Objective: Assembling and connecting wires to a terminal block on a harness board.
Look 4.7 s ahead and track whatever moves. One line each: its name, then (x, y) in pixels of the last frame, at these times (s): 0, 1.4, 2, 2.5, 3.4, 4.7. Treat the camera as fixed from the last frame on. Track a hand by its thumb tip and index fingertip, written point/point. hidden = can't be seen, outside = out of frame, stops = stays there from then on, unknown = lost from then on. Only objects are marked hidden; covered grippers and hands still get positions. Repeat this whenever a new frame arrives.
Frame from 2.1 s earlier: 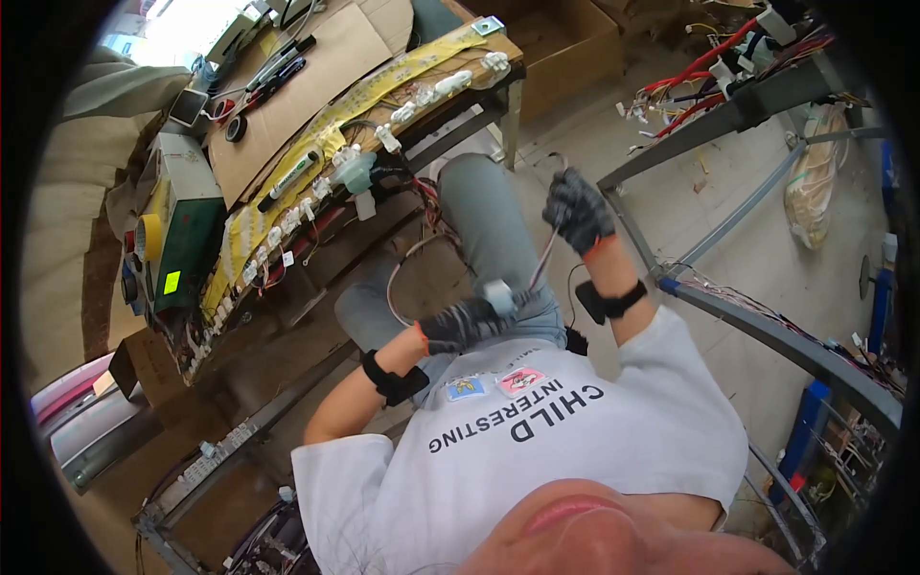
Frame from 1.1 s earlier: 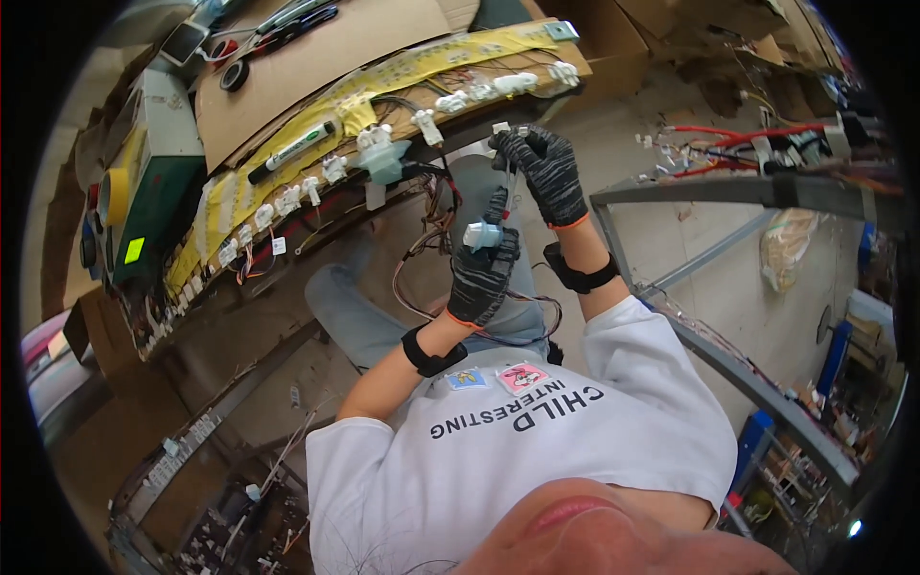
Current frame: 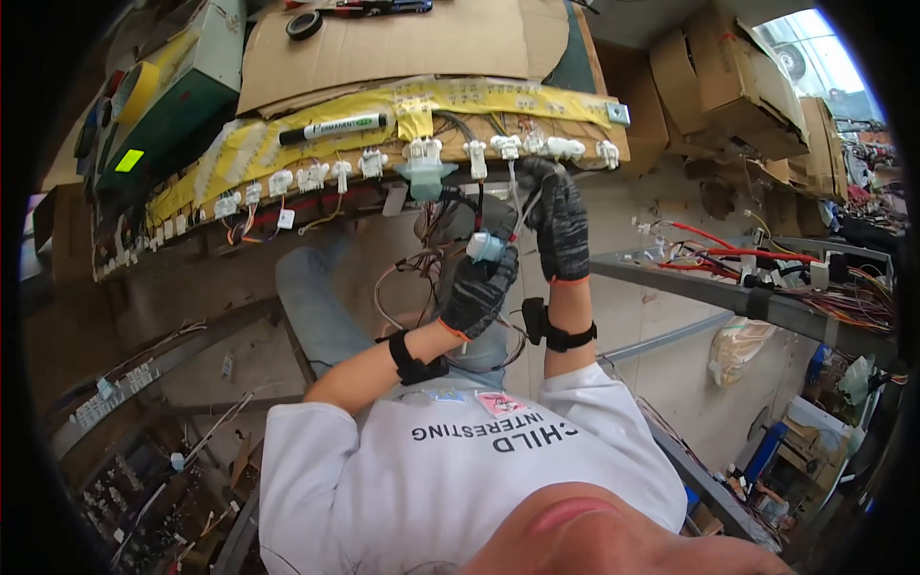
wire harness with pale blue connectors: (463, 256) (470, 265) (444, 268) (511, 299) (498, 280) (490, 269)
left hand: (507, 258)/(511, 254) (514, 244)/(522, 223) (496, 249)/(502, 223) (584, 298)/(589, 306) (544, 282)/(555, 276) (530, 271)/(540, 256)
right hand: (525, 186)/(523, 169) (559, 226)/(541, 249) (561, 239)/(562, 238) (500, 336)/(505, 322) (579, 208)/(559, 200) (566, 179)/(547, 193)

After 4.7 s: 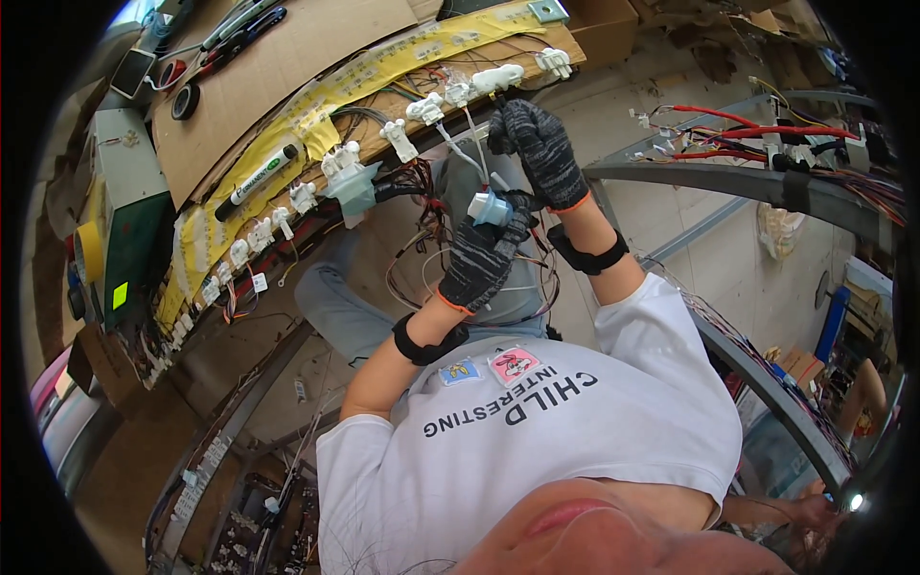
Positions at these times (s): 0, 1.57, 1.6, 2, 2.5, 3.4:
wire harness with pale blue connectors: (471, 241) (459, 228) (459, 226) (462, 226) (494, 254) (470, 272)
left hand: (518, 224)/(524, 204) (497, 227)/(504, 209) (497, 227)/(504, 209) (470, 256)/(486, 229) (548, 249)/(550, 231) (445, 297)/(447, 264)
right hand: (514, 113)/(501, 135) (528, 103)/(522, 114) (529, 103)/(523, 113) (522, 106)/(515, 114) (531, 225)/(520, 202) (591, 98)/(592, 93)

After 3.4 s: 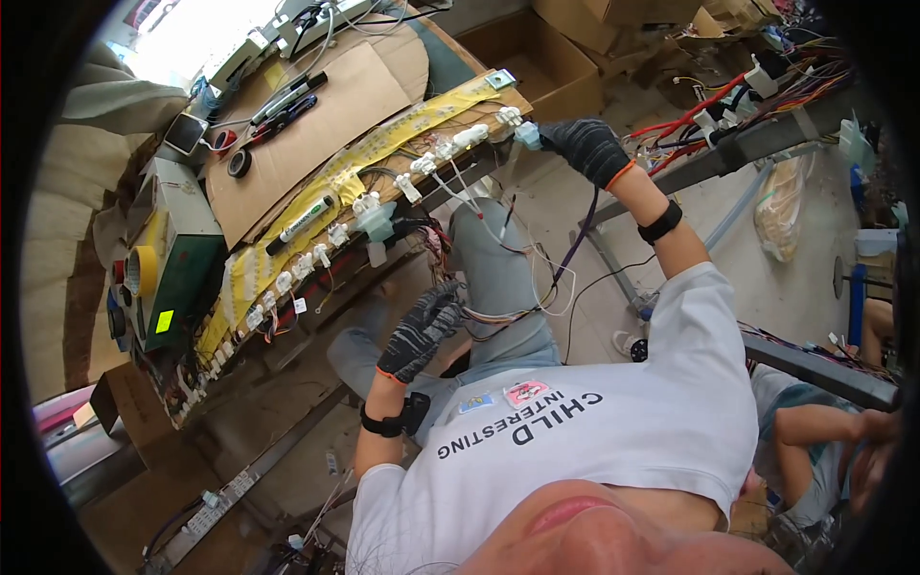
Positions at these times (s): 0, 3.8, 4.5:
wire harness with pale blue connectors: (474, 295) (425, 327) (504, 293)
left hand: (454, 316)/(455, 291) (364, 405)/(354, 395) (464, 303)/(465, 293)
right hand: (548, 140)/(548, 136) (483, 217)/(483, 223) (563, 210)/(561, 197)

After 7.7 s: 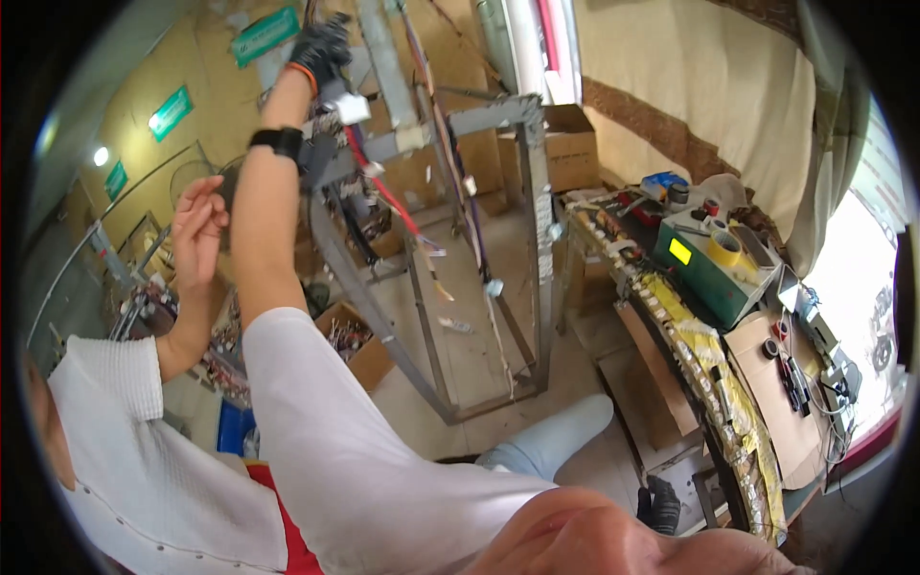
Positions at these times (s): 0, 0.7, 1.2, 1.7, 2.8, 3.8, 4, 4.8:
multicolored wire harness with white connectors: (359, 144) (581, 196) (602, 468) outside (544, 402) (551, 435) (540, 455) (542, 405)
left hand: (359, 47)/(364, 38) (590, 317)/(612, 311) (573, 469)/(573, 469) (665, 532)/(673, 539) (570, 373)/(573, 390) (579, 355)/(574, 375) (584, 300)/(594, 319) (584, 385)/(588, 384)
right hand: (647, 494)/(654, 482) (579, 457)/(564, 445) (667, 463)/(659, 455) unknown

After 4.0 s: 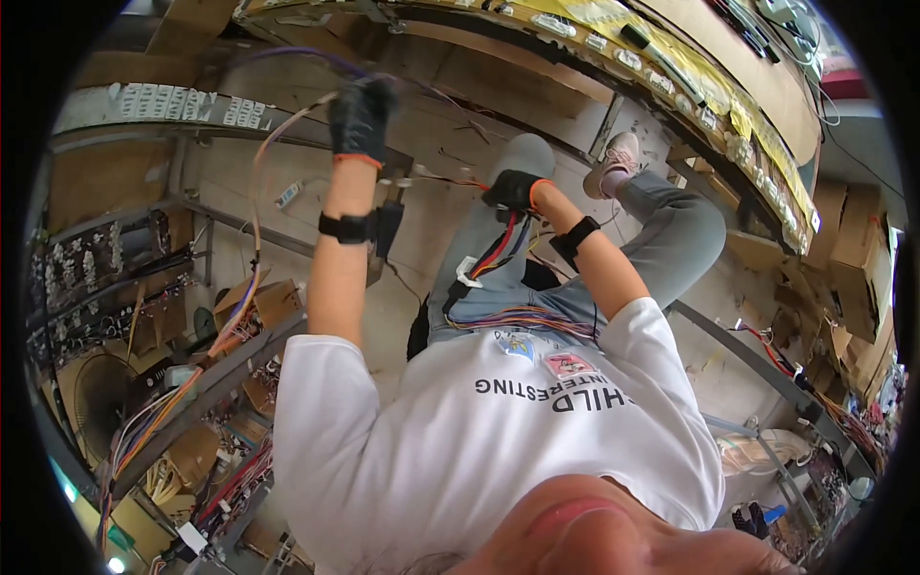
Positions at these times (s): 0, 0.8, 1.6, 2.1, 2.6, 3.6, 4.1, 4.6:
multicolored wire harness with white connectors: (482, 259) (426, 254) (542, 138) (540, 124) (542, 125) (537, 138) (533, 145) (530, 146)
left hand: (339, 78)/(375, 82) (447, 168)/(450, 160) (551, 66)/(558, 72) (550, 53)/(555, 61) (553, 52)/(558, 59) (561, 45)/(563, 58) stops
right hand: (487, 201)/(489, 205) (512, 131)/(501, 110) (619, 104)/(615, 92) (620, 92)/(617, 84) (618, 94)/(615, 90) (604, 70)/(595, 75) stops

